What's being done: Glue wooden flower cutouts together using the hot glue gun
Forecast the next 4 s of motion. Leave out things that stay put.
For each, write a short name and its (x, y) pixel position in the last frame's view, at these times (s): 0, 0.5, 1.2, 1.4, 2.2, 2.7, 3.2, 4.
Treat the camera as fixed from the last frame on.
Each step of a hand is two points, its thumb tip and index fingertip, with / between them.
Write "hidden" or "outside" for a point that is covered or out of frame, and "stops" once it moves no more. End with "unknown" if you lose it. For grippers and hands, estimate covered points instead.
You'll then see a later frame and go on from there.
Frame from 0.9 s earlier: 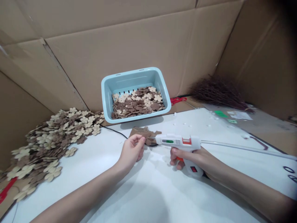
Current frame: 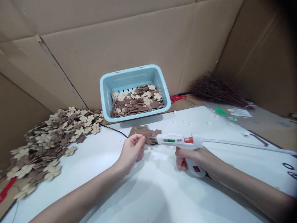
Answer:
white hot glue gun: (186, 146) (186, 146) (189, 142) (189, 140) (183, 139) stops
large brown flower cutout: (149, 140) (150, 140) (148, 160) stops
left hand: (147, 136)/(144, 142) (147, 136)/(144, 142) (143, 152)/(142, 156) (121, 123)/(124, 124) (124, 111)/(124, 107) (126, 111)/(125, 108) (125, 108)/(124, 106) (118, 103)/(118, 104)
right hand: (176, 154)/(181, 164) (176, 154)/(181, 164) (178, 149)/(184, 157) (177, 143)/(178, 153) (173, 140)/(172, 150) stops

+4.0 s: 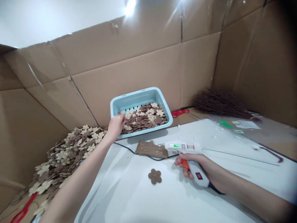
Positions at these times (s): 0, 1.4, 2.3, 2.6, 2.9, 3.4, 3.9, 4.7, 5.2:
white hot glue gun: (187, 153) (188, 155) (188, 155) (189, 155) (189, 154) (191, 148) (188, 149) (187, 151) (187, 152)
large brown flower cutout: (155, 177) (156, 176) (155, 176) (155, 176) (156, 181) (141, 161) (133, 155) (139, 159) (140, 162)
small brown flower cutout: hidden (156, 174) (156, 175) (156, 175) (155, 180) (140, 160) (133, 154) (138, 159) (139, 161)
left hand: (126, 120)/(126, 122) (154, 172)/(152, 171) (153, 174)/(151, 176) (153, 170)/(154, 170) (155, 178)/(155, 176) (141, 161)/(144, 162) (137, 151)/(138, 151) (142, 154)/(135, 155) (145, 158)/(135, 160)
right hand: (179, 154)/(178, 164) (178, 155)/(183, 164) (178, 156)/(183, 164) (179, 155)/(183, 164) (179, 154)/(184, 164) (182, 146)/(180, 158) (179, 148)/(179, 160) stops

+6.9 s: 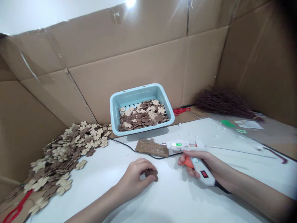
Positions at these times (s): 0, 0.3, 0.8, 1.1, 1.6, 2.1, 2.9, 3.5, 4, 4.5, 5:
large brown flower cutout: (152, 175) (151, 175) (142, 170) (142, 171) (140, 181) (140, 181) (145, 182) (147, 183) (148, 184) (150, 189) (151, 190)
small brown flower cutout: (152, 174) (151, 174) (142, 169) (142, 170) (140, 181) (140, 181) (145, 181) (147, 182) (148, 183) (150, 188) (151, 189)
left hand: (155, 177)/(159, 174) (150, 176)/(155, 172) (144, 168)/(144, 167) (145, 170)/(144, 164) (144, 160)/(144, 169) unknown

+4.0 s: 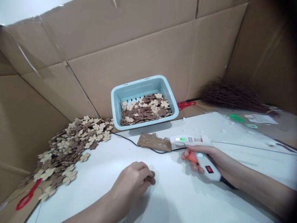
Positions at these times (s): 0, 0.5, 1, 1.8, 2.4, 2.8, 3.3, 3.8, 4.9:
large brown flower cutout: (150, 177) (151, 183) (153, 183) (155, 195) (154, 173) (152, 174) (150, 173) (150, 170) (146, 170)
small brown flower cutout: (150, 177) (151, 181) (153, 182) (155, 194) (154, 173) (152, 173) (150, 172) (150, 169) (146, 169)
left hand: (147, 182)/(154, 185) (147, 178)/(152, 181) (152, 182)/(154, 184) (150, 201)/(164, 194) (160, 173)/(158, 170) (158, 170)/(154, 179) (155, 168)/(149, 176) (154, 166)/(151, 172) (152, 164)/(145, 171)

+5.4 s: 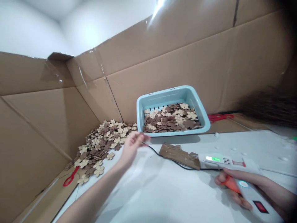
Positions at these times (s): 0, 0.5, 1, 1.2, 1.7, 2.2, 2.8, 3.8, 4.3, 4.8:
large brown flower cutout: hidden hidden hidden hidden hidden hidden hidden (174, 188) (176, 196) (173, 193)
small brown flower cutout: hidden hidden hidden hidden hidden hidden hidden (176, 185) (175, 192) (175, 173)
right hand: (217, 168)/(223, 178) (215, 164)/(218, 178) (217, 166)/(216, 182) (218, 166)/(217, 182) (217, 164)/(216, 180) (217, 164)/(216, 179) (217, 164)/(216, 179) (221, 164)/(219, 180) (221, 165)/(222, 179) (221, 159)/(217, 175)

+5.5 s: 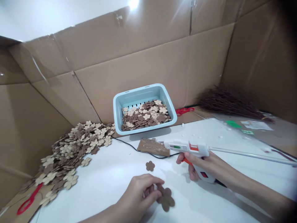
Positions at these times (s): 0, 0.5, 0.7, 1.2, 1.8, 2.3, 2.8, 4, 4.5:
left hand: (158, 189)/(163, 185) (138, 205)/(146, 175) outside/(146, 213) (133, 178)/(139, 160) (147, 158)/(147, 164) (147, 158)/(146, 163) (146, 158)/(146, 162) stops
right hand: (182, 151)/(179, 162) (182, 146)/(180, 158) (182, 145)/(180, 158) (180, 146)/(179, 158) (181, 145)/(180, 159) (181, 145)/(181, 158) (181, 145)/(181, 159) (183, 145)/(182, 157) (181, 148)/(183, 162)

